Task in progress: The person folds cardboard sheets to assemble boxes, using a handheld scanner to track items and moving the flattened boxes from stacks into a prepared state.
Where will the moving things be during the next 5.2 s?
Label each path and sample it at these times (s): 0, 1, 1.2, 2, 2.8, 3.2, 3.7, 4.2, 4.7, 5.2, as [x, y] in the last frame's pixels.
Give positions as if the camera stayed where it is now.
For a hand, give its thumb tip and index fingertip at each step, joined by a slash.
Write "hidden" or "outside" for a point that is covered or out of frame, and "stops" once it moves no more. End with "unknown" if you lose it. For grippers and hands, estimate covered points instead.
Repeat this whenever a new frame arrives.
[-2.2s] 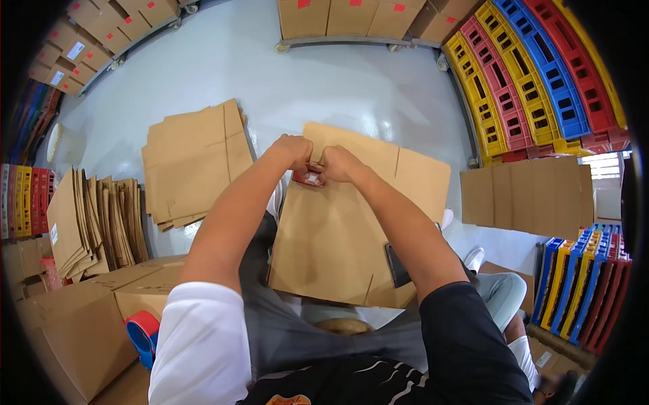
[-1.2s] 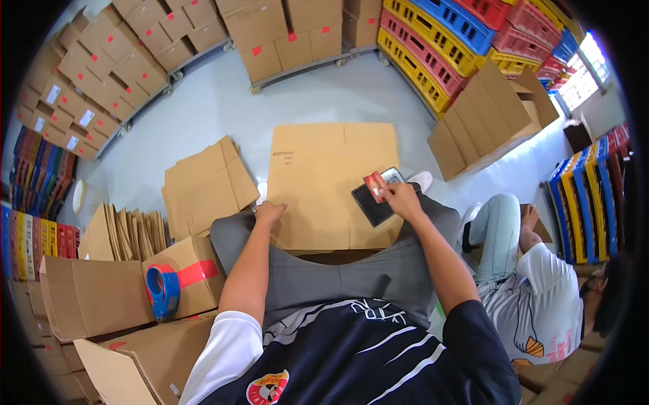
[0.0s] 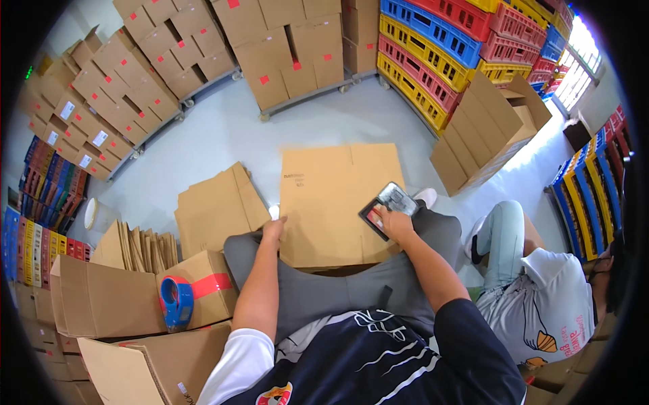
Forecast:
flattened cardboard box: [340, 205] [183, 178] [183, 175] [222, 205] stops
left hand: [283, 215]/[285, 220] [188, 209]/[188, 208] [182, 211]/[186, 216] [202, 211]/[201, 213] [218, 199]/[216, 197] [212, 198]/[211, 197] [216, 196]/[219, 196] [226, 198]/[229, 199] [258, 211]/[256, 211] [265, 217]/[262, 214]
right hand: [381, 214]/[385, 209] [382, 223]/[389, 217] [381, 223]/[386, 212] [378, 224]/[384, 220] [375, 226]/[379, 220] [375, 224]/[379, 220] [375, 226]/[379, 221] [376, 217]/[383, 210] [375, 225]/[379, 221] [376, 226]/[380, 221]

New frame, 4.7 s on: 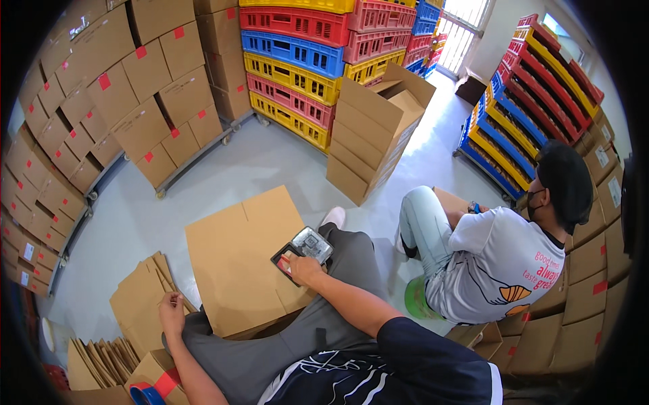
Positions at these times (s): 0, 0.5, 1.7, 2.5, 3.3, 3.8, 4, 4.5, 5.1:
left hand: [179, 295]/[177, 296] [188, 299]/[184, 297] [234, 292]/[245, 291] [205, 293]/[209, 294] [204, 291]/[208, 294] [211, 290]/[213, 294] [211, 290]/[212, 298] [212, 288]/[219, 291] [231, 285]/[235, 286]
right hand: [292, 266]/[296, 260] [294, 267]/[296, 260] [206, 334]/[226, 329] [231, 375]/[224, 353] [237, 365]/[214, 351] [231, 362]/[207, 346] [235, 360]/[209, 337] [247, 359]/[217, 340] [251, 347]/[227, 322]

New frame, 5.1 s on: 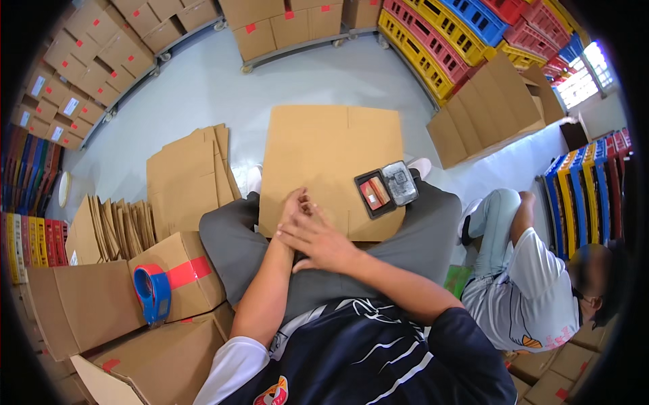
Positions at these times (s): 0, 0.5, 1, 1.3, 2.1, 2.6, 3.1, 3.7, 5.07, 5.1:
red wooden rubber stamp: [374, 192] [374, 191] [384, 188] [381, 173] [287, 166] [286, 166] [286, 166] [287, 164] [283, 172] [280, 173]
flattened cardboard box: [331, 170] [331, 176] [338, 182] [330, 184] [336, 179] stops
left hand: [303, 185]/[305, 189] [289, 201]/[264, 196] [300, 218]/[279, 218] [300, 219]/[277, 216] [280, 166]/[275, 159] [277, 170]/[272, 165] [277, 170]/[272, 166] [283, 175]/[279, 159] [282, 177]/[274, 167] [283, 177]/[275, 167]
right hand: [300, 260]/[289, 225] [382, 195]/[385, 189] [388, 188]/[388, 180] [389, 185]/[391, 180] [299, 167]/[297, 153] [295, 165]/[295, 151] [295, 164]/[294, 152] [296, 166]/[296, 158] [290, 168]/[293, 167] [289, 170]/[292, 167]

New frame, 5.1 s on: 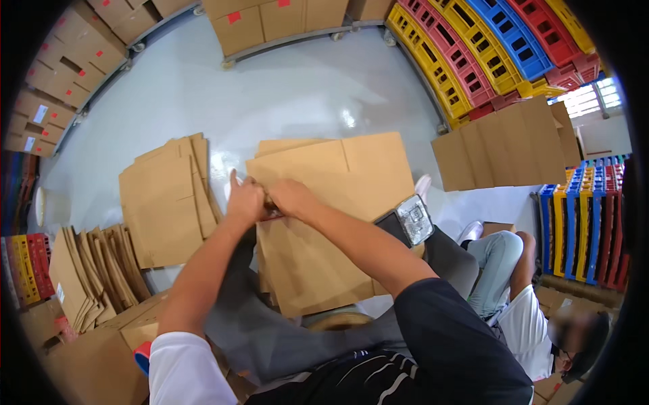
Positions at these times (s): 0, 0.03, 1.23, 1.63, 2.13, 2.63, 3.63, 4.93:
red wooden rubber stamp: [270, 206] [267, 208] [389, 203] [380, 220] [380, 217] [384, 220] [391, 218] [398, 222]
flattened cardboard box: [333, 218] [333, 218] [323, 208] [331, 211] [331, 208] [339, 213] [333, 204] [338, 203]
left hand: [269, 212]/[260, 198] [270, 213]/[260, 200] [268, 237]/[264, 244] [269, 238]/[263, 235] [269, 224]/[263, 215] [281, 232]/[274, 219] [260, 162]/[267, 163] [273, 144]/[273, 140]
right hand: [279, 203]/[281, 199] [278, 205]/[280, 200] [395, 218]/[401, 199] [385, 227]/[385, 206] [387, 226]/[389, 207] [390, 224]/[392, 207] [394, 226]/[394, 216] [401, 230]/[402, 225]

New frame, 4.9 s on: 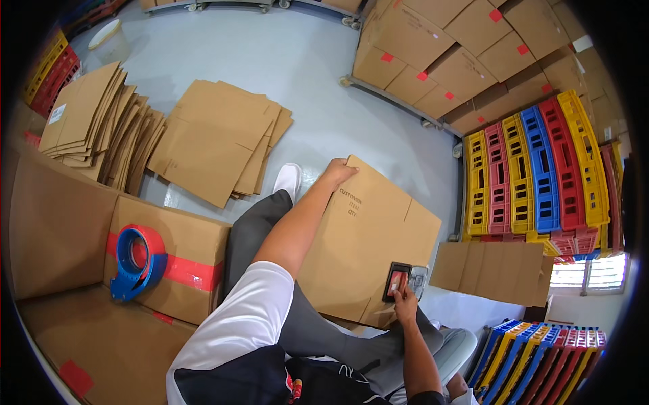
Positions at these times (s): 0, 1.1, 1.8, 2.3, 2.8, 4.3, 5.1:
red wooden rubber stamp: [398, 283] [407, 274] [381, 279] [389, 287] [390, 277] [382, 272] [383, 269]
flattened cardboard box: [365, 243] [385, 227] [315, 38] [235, 111] [231, 132] stops
black ink pad with open lid: [406, 283] [422, 284] [399, 282] [404, 290] stops
left hand: [360, 169]/[358, 166] [379, 221]/[376, 215] [268, 38]/[270, 33] [182, 137]/[171, 136] [250, 80]/[248, 87] [318, 233]/[328, 208] [316, 228]/[326, 208]
right hand: [397, 291]/[399, 288] [404, 283]/[415, 272] [382, 289]/[392, 276] [389, 292]/[398, 278] [390, 281]/[397, 278] [380, 279]/[386, 277] [382, 276]/[388, 273]

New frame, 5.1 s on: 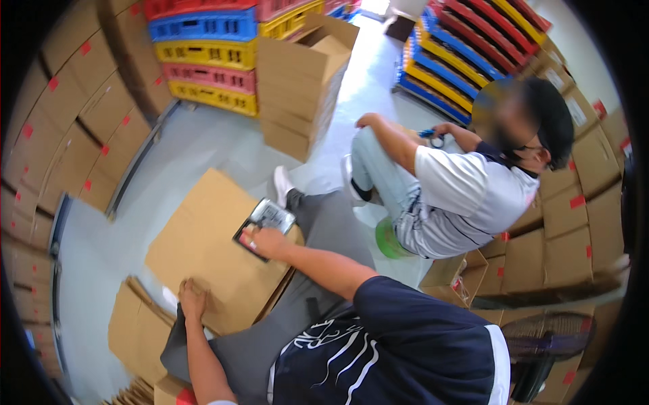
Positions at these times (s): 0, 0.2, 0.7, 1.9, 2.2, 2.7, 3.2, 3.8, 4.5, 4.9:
red wooden rubber stamp: [249, 238] [249, 234] [204, 281] [184, 275] [183, 275] [184, 276] [180, 283] [181, 283] [181, 275] [235, 224]
left hand: [204, 292]/[189, 279] [186, 289]/[168, 291] [201, 290]/[189, 281] [178, 283]/[175, 281] [178, 284]/[175, 282] [187, 286]/[171, 275] [184, 287]/[176, 281] [179, 283]/[177, 282] [181, 274]/[172, 269] [213, 303]/[209, 307]
right hand: [255, 241]/[257, 232] [253, 233]/[249, 224] [211, 274]/[201, 269] [189, 268]/[184, 258] [188, 269]/[182, 259] [190, 271]/[185, 264] [188, 277]/[188, 278] [192, 280]/[194, 279] [187, 270]/[186, 266] [239, 226]/[241, 218]

